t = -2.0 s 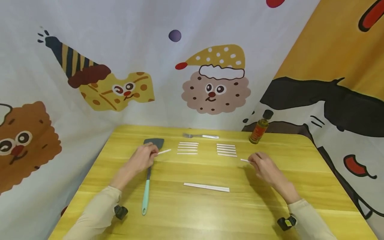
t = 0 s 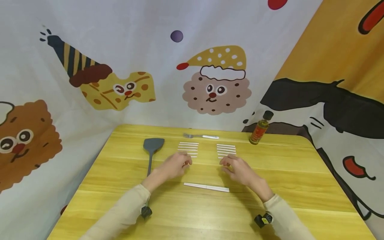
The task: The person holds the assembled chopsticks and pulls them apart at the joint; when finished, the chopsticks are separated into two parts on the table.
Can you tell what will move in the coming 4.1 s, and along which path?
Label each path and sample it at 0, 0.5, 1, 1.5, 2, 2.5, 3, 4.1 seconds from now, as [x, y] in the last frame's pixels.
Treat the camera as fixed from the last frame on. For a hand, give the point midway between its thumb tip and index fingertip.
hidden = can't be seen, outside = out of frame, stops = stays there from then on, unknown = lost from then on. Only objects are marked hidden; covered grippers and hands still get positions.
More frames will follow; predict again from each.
white chopstick half: [195, 184] [195, 184] [197, 185] [197, 181] [197, 174] [160, 152] [184, 158] [188, 161]
white chopstick half: [218, 187] [212, 187] [212, 185] [211, 180] [212, 175] [222, 168] [231, 162] [223, 161]
left hand: [190, 166] [196, 180] [195, 184] [196, 183] [194, 175] [157, 156] [179, 160] [187, 161]
right hand: [222, 167] [214, 185] [214, 185] [214, 181] [214, 175] unknown

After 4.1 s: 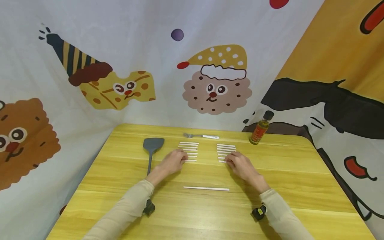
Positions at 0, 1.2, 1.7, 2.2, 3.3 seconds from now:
left hand: [187, 161] [194, 177] [198, 187] [199, 188] unknown
right hand: [228, 162] [218, 174] [213, 187] [214, 185] unknown

